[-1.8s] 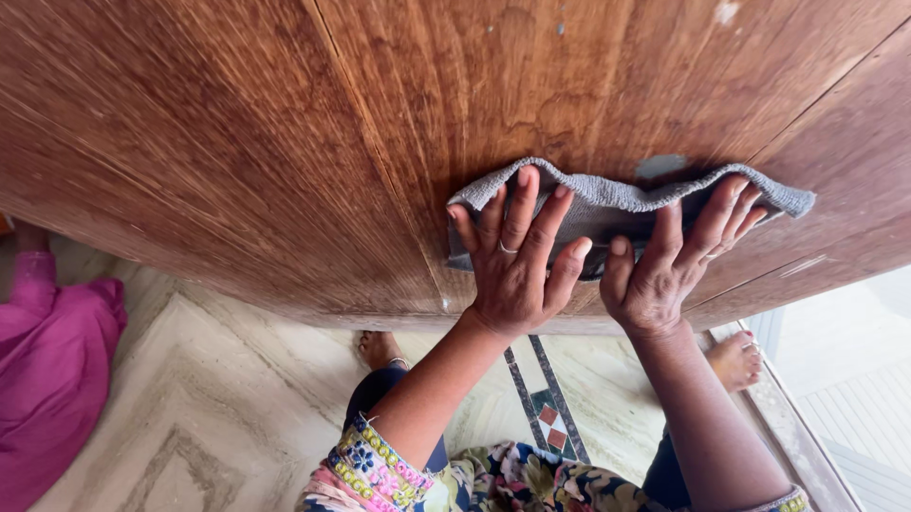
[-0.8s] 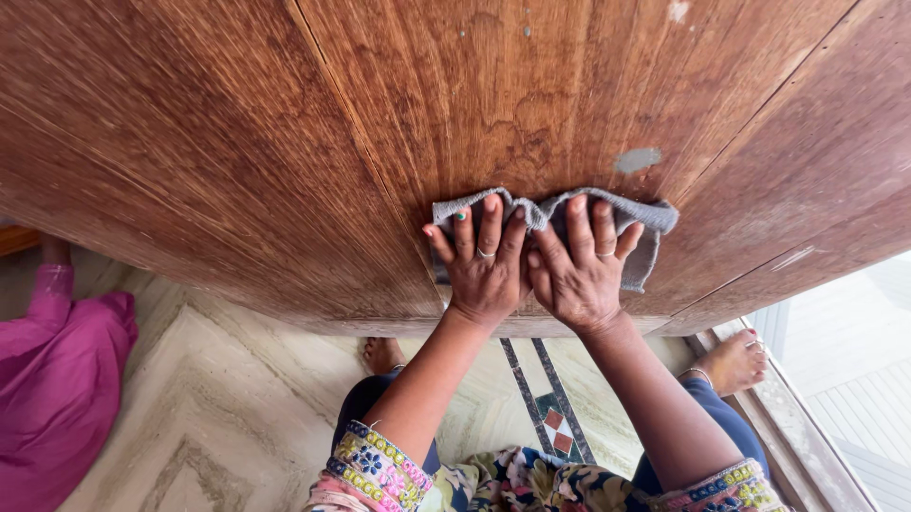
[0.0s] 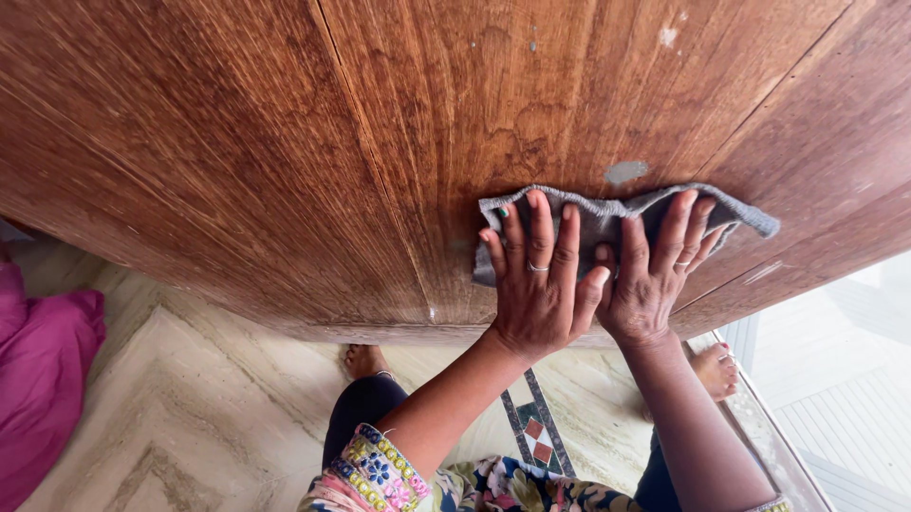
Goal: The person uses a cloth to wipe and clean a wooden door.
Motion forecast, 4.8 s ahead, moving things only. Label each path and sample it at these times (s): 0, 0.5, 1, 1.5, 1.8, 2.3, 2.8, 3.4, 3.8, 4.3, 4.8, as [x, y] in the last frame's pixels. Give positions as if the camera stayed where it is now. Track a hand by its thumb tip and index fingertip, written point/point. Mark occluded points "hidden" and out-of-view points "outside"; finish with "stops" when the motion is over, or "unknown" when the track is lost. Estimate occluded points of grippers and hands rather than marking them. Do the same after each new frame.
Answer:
gray cloth: [605, 232] [527, 254] [548, 259] [634, 223] [564, 227] [523, 267] [609, 280] [593, 236] [504, 276] [536, 295] [633, 293]
left hand: [599, 277]/[565, 211] [537, 292]/[508, 232] [585, 306]/[537, 253] [632, 275]/[609, 190] [565, 273]/[544, 197] [534, 293]/[515, 246] [621, 304]/[619, 258] [576, 276]/[573, 201] [515, 300]/[494, 252] [558, 326]/[532, 281] [642, 326]/[643, 274]
right hand: [600, 249]/[624, 212] [513, 273]/[525, 231] [544, 286]/[549, 253] [618, 248]/[664, 206] [542, 255]/[560, 210] [524, 293]/[526, 258] [594, 303]/[608, 265] [578, 255]/[619, 205] [498, 295]/[503, 262] [548, 322]/[542, 291] [614, 314]/[629, 280]

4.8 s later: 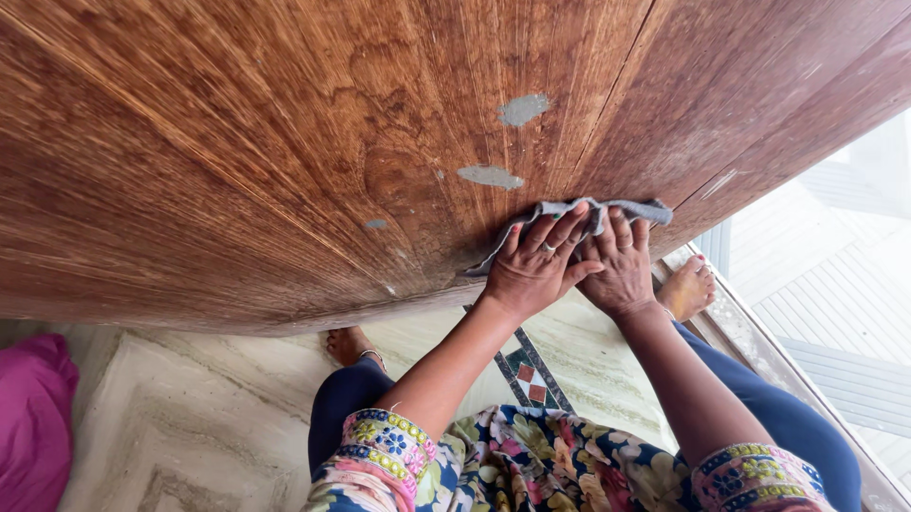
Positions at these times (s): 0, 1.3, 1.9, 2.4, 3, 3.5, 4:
gray cloth: [584, 230] [437, 235] [508, 250] [589, 218] [490, 181] [454, 243] [514, 227]
left hand: [596, 264]/[585, 209] [451, 253]/[419, 204] [529, 265]/[504, 234] [600, 246]/[605, 201] [481, 191]/[461, 135] [461, 252]/[438, 219] [520, 244]/[498, 205]
right hand: [572, 256]/[579, 217] [443, 256]/[438, 223] [531, 284]/[525, 259] [570, 255]/[597, 199] [483, 224]/[508, 163] [467, 271]/[450, 232] [525, 255]/[512, 219]

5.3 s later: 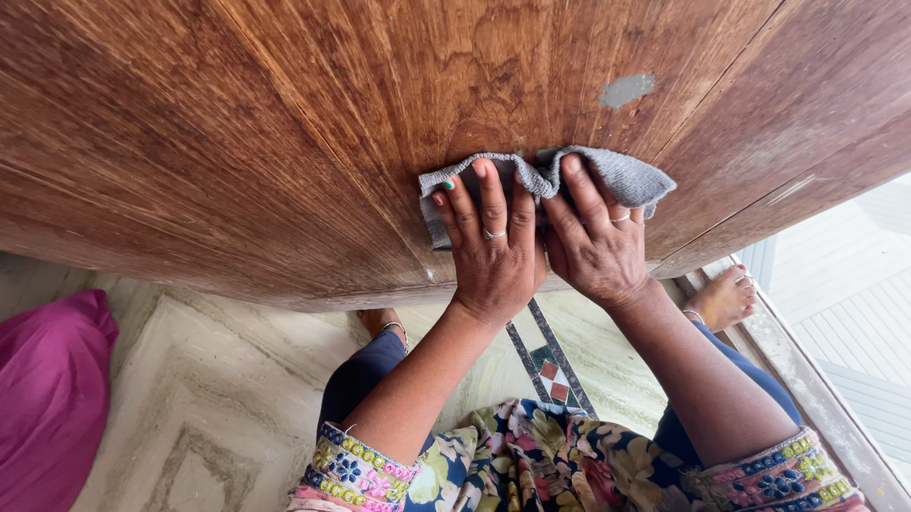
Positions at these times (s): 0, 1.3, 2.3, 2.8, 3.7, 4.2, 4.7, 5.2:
gray cloth: [541, 192] [555, 218] [612, 162] [511, 229] [696, 180] [531, 156] [492, 206] [642, 133]
left hand: [538, 219]/[521, 170] [548, 236]/[543, 200] [568, 184]/[590, 131] [510, 239]/[493, 207] [674, 201]/[705, 156] [521, 180]/[503, 126] [492, 212]/[470, 174] [617, 168]/[581, 103]
right hand: [548, 216]/[549, 178] [562, 239]/[556, 206] [612, 199]/[640, 138] [525, 254]/[510, 222] [679, 211]/[713, 159] [551, 193]/[553, 147] [519, 247]/[497, 201] [644, 165]/[671, 96]

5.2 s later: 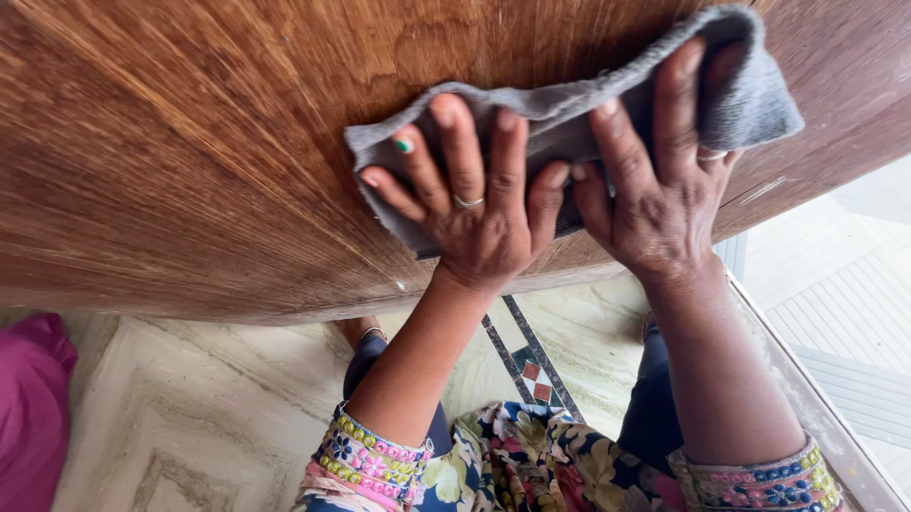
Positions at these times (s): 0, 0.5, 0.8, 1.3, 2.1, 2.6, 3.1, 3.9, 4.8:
gray cloth: [569, 139] [629, 172] [611, 139] [475, 208] [526, 186] [473, 216] [496, 218] [480, 157] [538, 147]
left hand: [547, 176]/[502, 112] [597, 204]/[611, 156] [565, 191]/[569, 118] [454, 231]/[449, 182] [498, 228]/[498, 189] [457, 236]/[447, 193] [495, 236]/[478, 199] [458, 168]/[432, 100] [515, 187]/[488, 130]
right hand: [578, 170]/[595, 102] [628, 193]/[656, 147] [603, 176]/[657, 112] [473, 221]/[469, 187] [537, 217]/[560, 172] [477, 225]/[468, 192] [503, 239]/[488, 208] [499, 177]/[511, 121] [554, 161]/[562, 114]

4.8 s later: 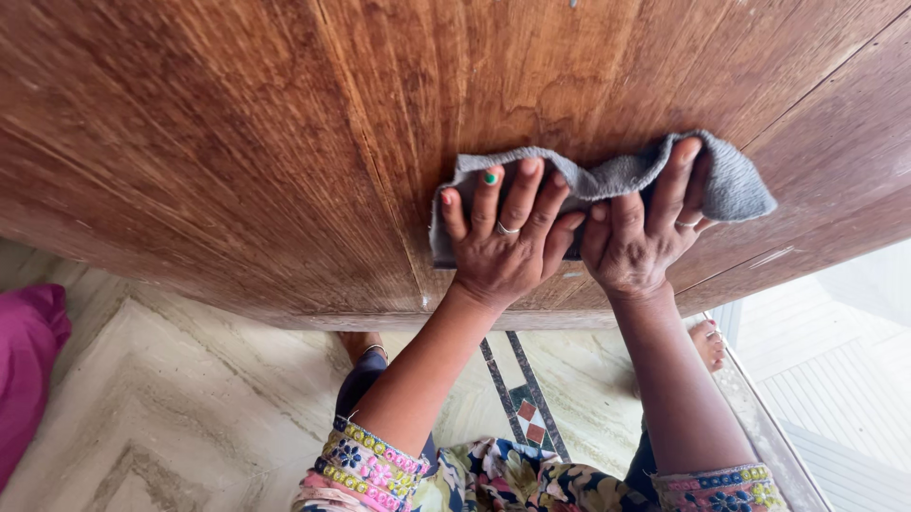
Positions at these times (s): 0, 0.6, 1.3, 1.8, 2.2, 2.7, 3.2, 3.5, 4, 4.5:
gray cloth: [595, 192] [563, 270] [646, 204] [479, 238] [511, 238] [626, 196] [518, 227] [514, 236] [629, 232] [585, 187]
left hand: [570, 223]/[561, 170] [538, 290]/[562, 259] [618, 230]/[649, 191] [476, 240]/[462, 203] [514, 245]/[496, 209] [604, 224]/[609, 159] [514, 247]/[504, 200] [515, 258]/[497, 216] [614, 261]/[627, 207] [569, 215]/[566, 148]
right hand: [604, 206]/[616, 168] [556, 291]/[566, 257] [637, 230]/[685, 186] [486, 271]/[485, 232] [526, 276]/[521, 241] [628, 244]/[676, 201] [504, 262]/[524, 215] [513, 272]/[521, 233] [613, 260]/[643, 215] [573, 233]/[595, 179]

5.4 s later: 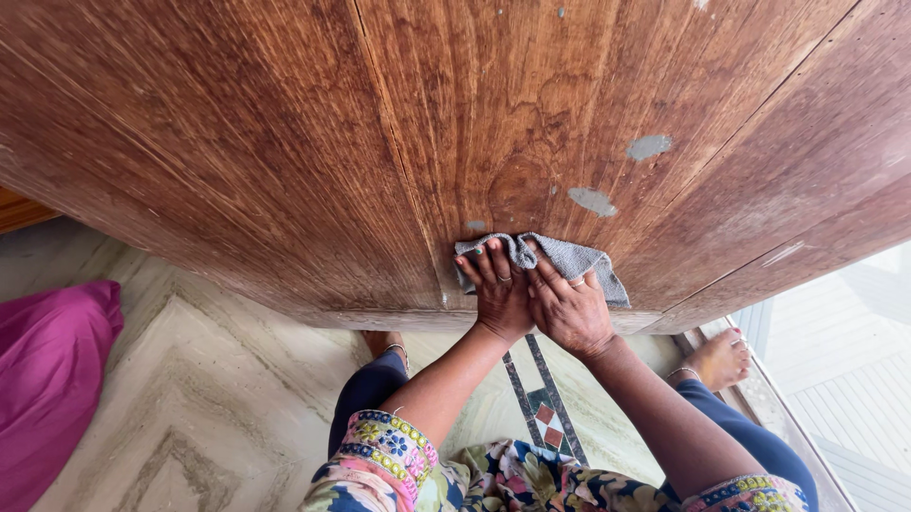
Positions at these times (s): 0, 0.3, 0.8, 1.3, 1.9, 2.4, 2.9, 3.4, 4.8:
gray cloth: [535, 265] [571, 268] [645, 252] [567, 208] [594, 196] [584, 245] [607, 229] [578, 240] [555, 257]
left hand: [540, 278]/[514, 242] [575, 282]/[560, 245] [626, 268]/[647, 230] [558, 228]/[550, 179] [578, 217]/[543, 164] [580, 265]/[582, 223] [592, 251]/[606, 207] [561, 260]/[572, 221] [540, 282]/[550, 249]
right hand: [536, 293]/[531, 265] [571, 297]/[572, 267] [636, 276]/[660, 249] [555, 267]/[574, 213] [608, 218]/[623, 176] [576, 269]/[586, 240] [596, 259]/[607, 222] [568, 265]/[582, 232] [552, 281]/[555, 245]

